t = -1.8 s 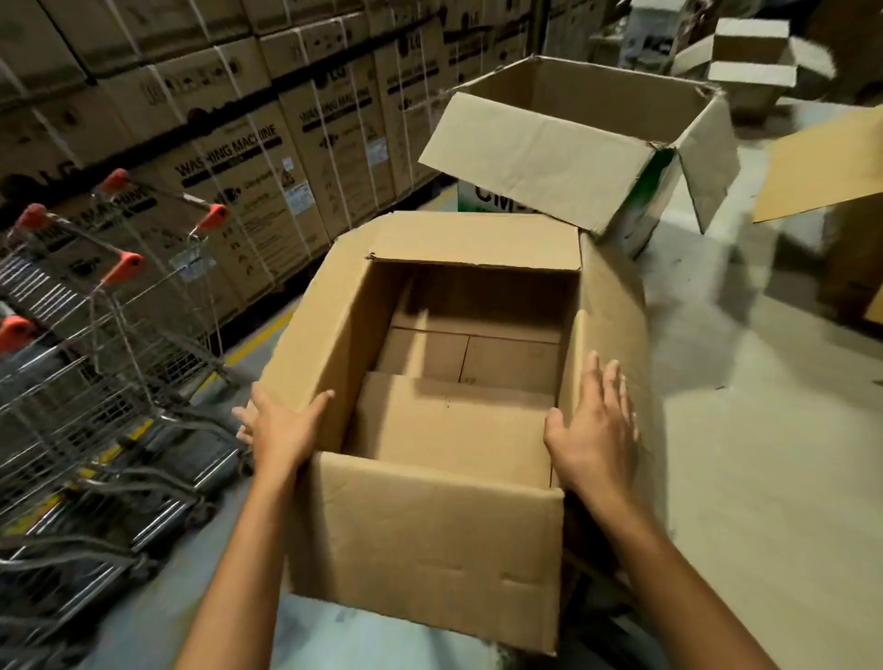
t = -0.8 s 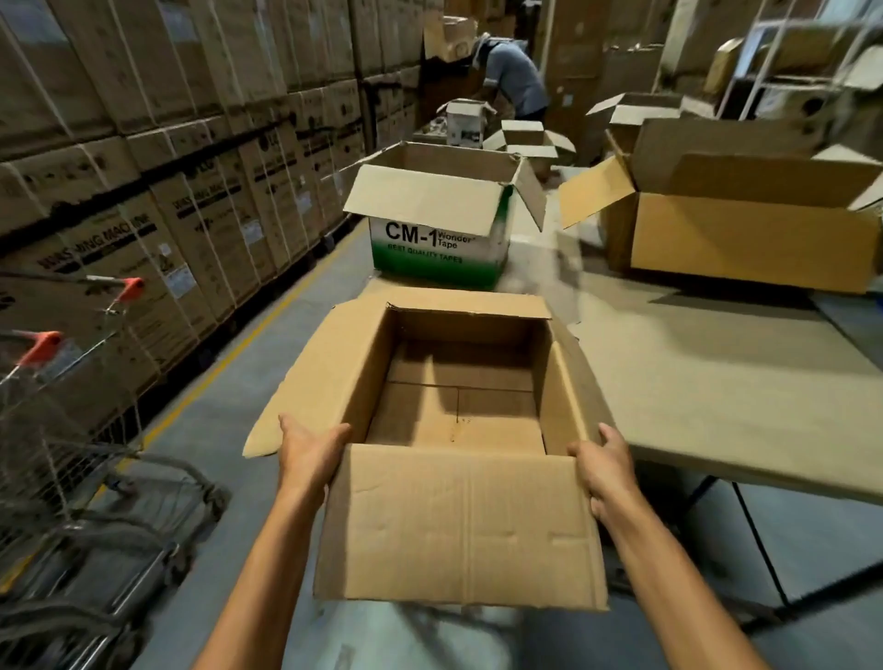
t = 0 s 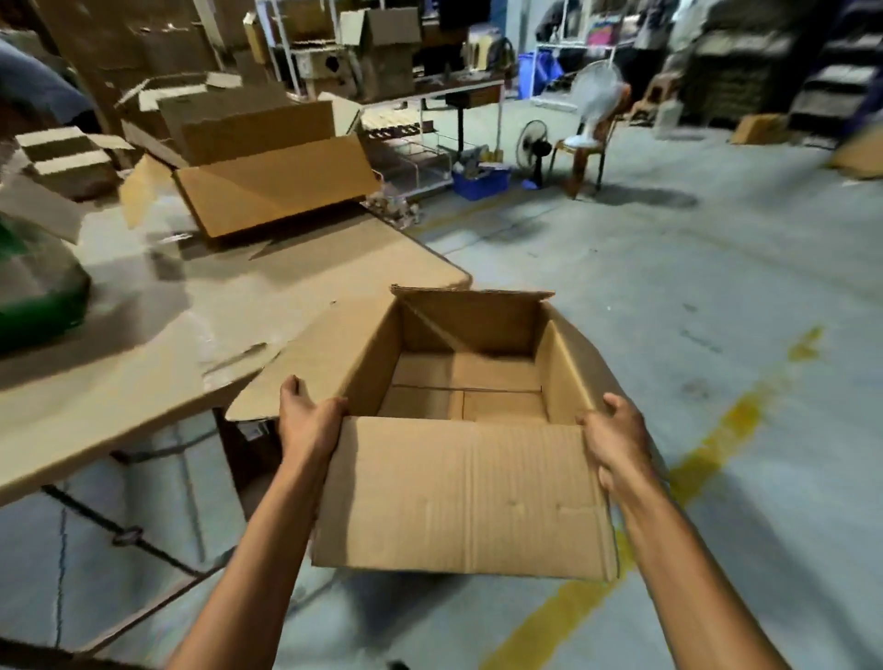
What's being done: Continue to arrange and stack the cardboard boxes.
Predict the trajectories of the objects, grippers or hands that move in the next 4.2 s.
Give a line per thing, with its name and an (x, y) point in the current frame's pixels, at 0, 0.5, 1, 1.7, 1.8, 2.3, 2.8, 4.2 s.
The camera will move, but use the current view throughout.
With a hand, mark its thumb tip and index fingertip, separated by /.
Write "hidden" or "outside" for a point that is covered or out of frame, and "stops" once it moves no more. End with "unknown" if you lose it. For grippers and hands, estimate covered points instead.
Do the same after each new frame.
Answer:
plain brown cardboard box: (462, 421) (624, 432) (640, 295) (592, 203) (577, 201) (524, 157) (495, 85) (341, 28)
left hand: (344, 403)/(294, 379) (536, 366)/(514, 345) (570, 252)/(571, 238) (533, 187)/(531, 181) (522, 187)/(521, 182) (483, 147)/(483, 142) (462, 86)/(462, 77) (326, 35)/(325, 27)
right hand: (576, 416)/(599, 394) (755, 437)/(762, 421) (746, 301)/(784, 295) (661, 172)/(667, 177) (642, 171)/(649, 183) (568, 137)/(566, 149) (526, 86)/(530, 87) (330, 24)/(326, 31)

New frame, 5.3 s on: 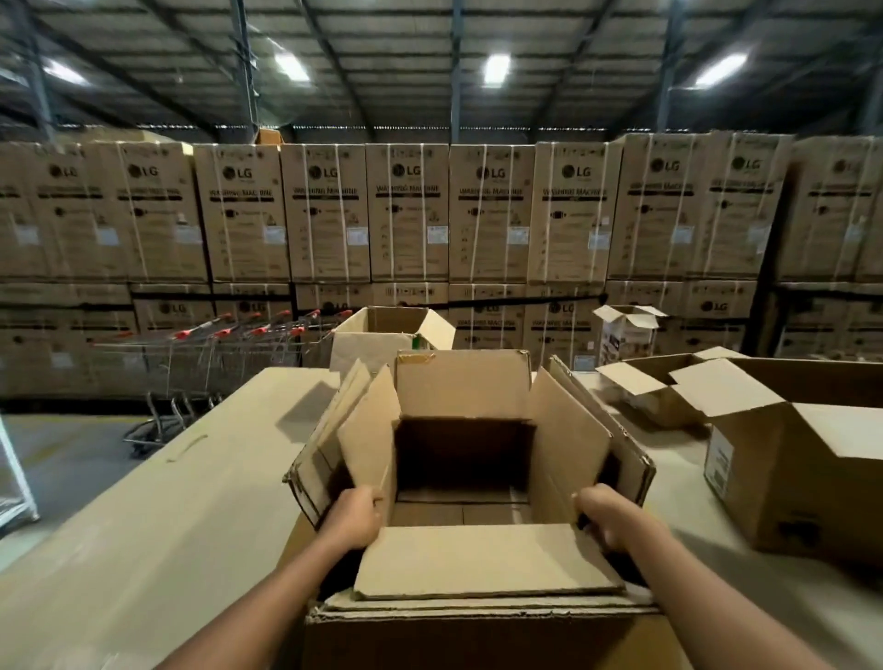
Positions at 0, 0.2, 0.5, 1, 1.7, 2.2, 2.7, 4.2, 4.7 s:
plain brown cardboard box: (469, 497) (470, 505) (471, 507) (462, 505) (462, 481) (463, 485) (454, 472) stops
left hand: (371, 515)/(379, 501) (382, 546)/(379, 543) (395, 501)/(374, 497) (444, 484)/(439, 471) (435, 411)/(433, 376) (446, 408)/(442, 379) (498, 435)/(488, 388) outside outside
right hand: (581, 506)/(579, 516) (583, 520)/(582, 529) (542, 490)/(565, 504) (494, 488)/(498, 479) (505, 424)/(500, 387) (498, 430)/(499, 391) (531, 454)/(542, 406) outside outside

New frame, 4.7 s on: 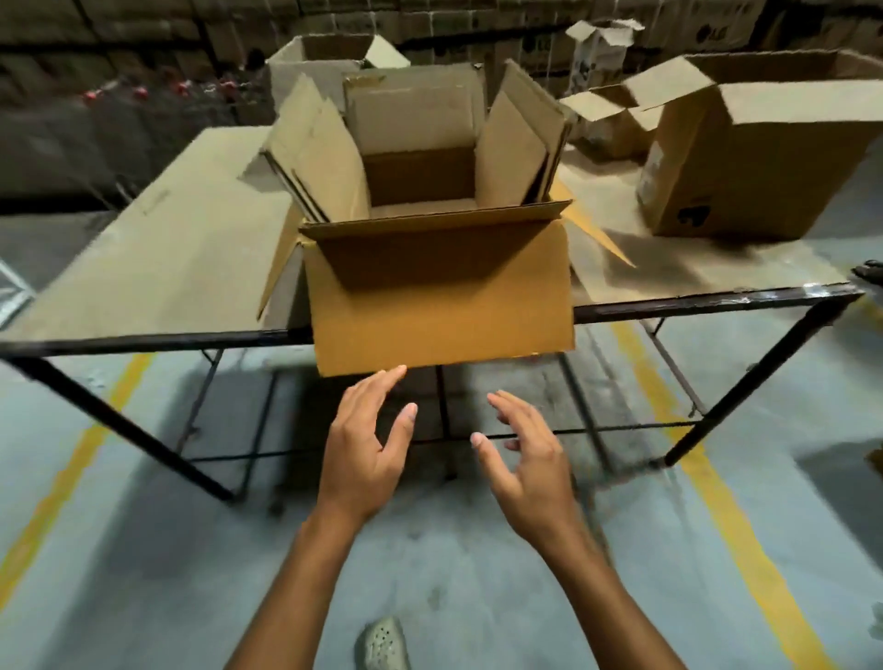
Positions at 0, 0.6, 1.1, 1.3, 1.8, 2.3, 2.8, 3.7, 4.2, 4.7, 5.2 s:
green and white CM-1 tape box: (331, 62) (331, 62) (331, 62) (331, 62) (331, 62) (331, 62) (331, 62) (331, 62) (331, 62) (326, 94) (320, 111)
left hand: (411, 404)/(406, 369) outside outside outside outside outside (26, 123)/(33, 114) (180, 50)/(189, 43) (251, 22)/(258, 14) (301, 35)/(307, 45) (277, 36)/(283, 45)
right hand: (477, 434)/(485, 397) (55, 496)/(79, 448) outside outside outside outside (46, 132)/(67, 123) (173, 65)/(181, 54) (230, 30)/(238, 18) (280, 56)/(292, 49) (262, 52)/(268, 60)

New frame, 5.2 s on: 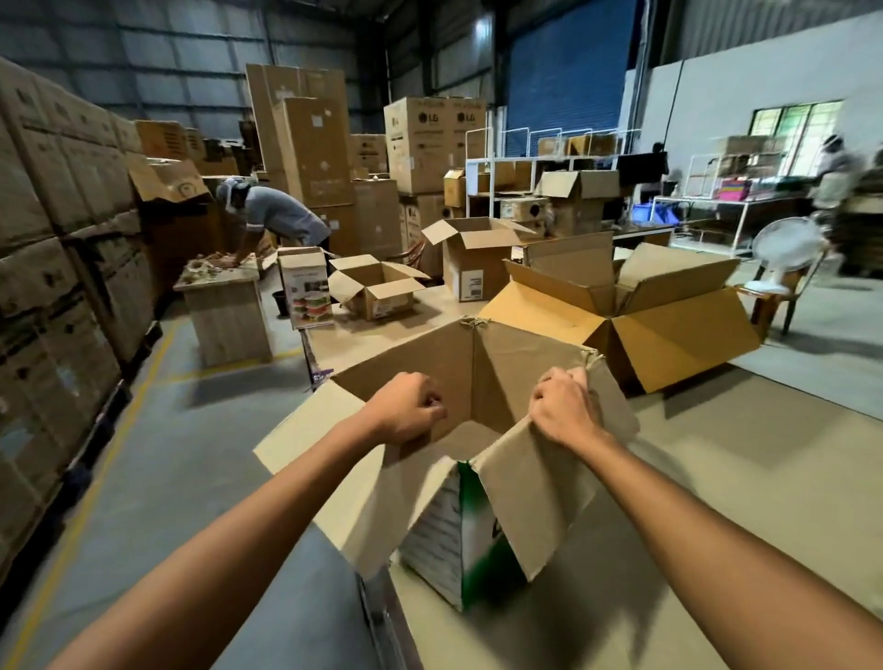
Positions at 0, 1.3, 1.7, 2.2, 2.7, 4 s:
green and white CM-1 tape box: (462, 456) (439, 436) (460, 427) (754, 430) outside outside
left hand: (437, 409)/(434, 420) (321, 450)/(326, 459) (337, 486)/(339, 487) (647, 544)/(632, 541) outside outside
right hand: (540, 399)/(531, 409) (519, 483)/(500, 513) (545, 495)/(546, 500) outside outside outside

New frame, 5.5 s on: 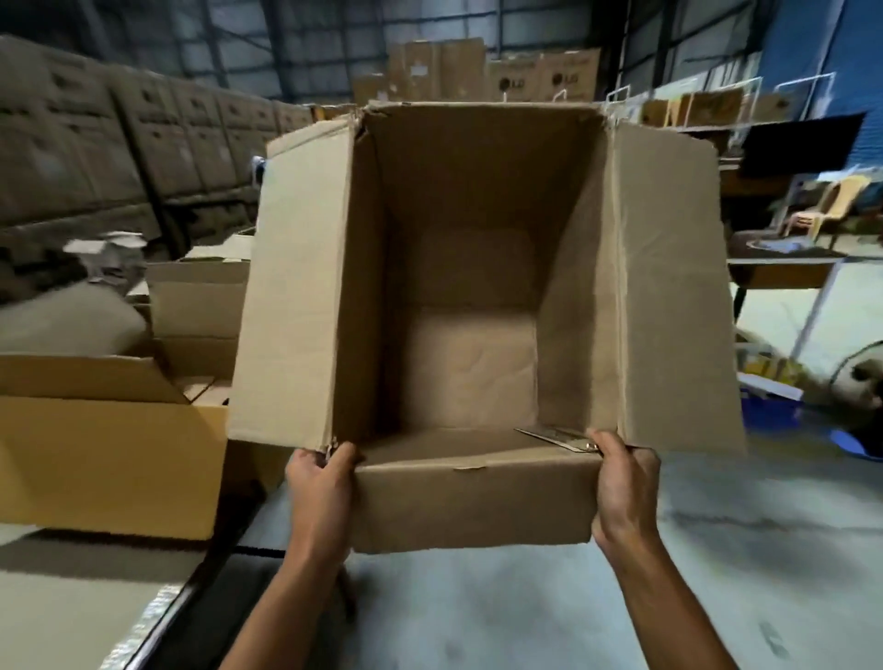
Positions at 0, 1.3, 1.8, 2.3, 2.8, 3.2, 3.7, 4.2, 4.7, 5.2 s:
green and white CM-1 tape box: (476, 325) (199, 199) (211, 288) (222, 289) (227, 306) (241, 288) (192, 307) (115, 331) (111, 330) (117, 345)
left hand: (350, 439)/(345, 447) (136, 231)/(134, 245) (171, 313)/(174, 326) (173, 311)/(187, 321) (190, 339)/(191, 352) (186, 286)/(194, 305) (101, 266)/(102, 276) outside/(0, 333) (9, 314)/outside (4, 323)/outside
right hand: (585, 421)/(584, 446) (267, 195)/(268, 201) (252, 268)/(253, 277) (253, 268)/(256, 282) (264, 284)/(273, 294) (251, 261)/(260, 263) (187, 255)/(187, 261) (108, 260)/(114, 271) (125, 275)/(116, 274) (120, 280)/(116, 278)

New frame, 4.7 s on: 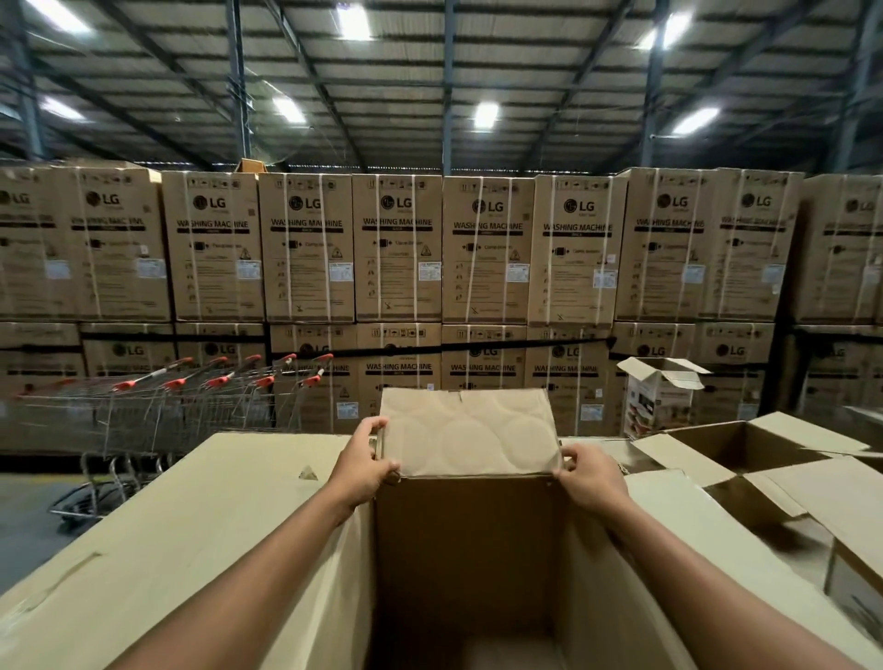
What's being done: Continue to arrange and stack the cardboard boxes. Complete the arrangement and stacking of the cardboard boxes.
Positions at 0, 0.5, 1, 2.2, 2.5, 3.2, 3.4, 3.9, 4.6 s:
green and white CM-1 tape box: (469, 553) (470, 573) outside outside outside hidden hidden hidden hidden
left hand: (393, 469)/(389, 425) (402, 468)/(392, 415) (383, 583)/(364, 534) outside unknown
right hand: (556, 475)/(552, 465) (554, 474)/(555, 465) (573, 628)/(578, 591) outside unknown

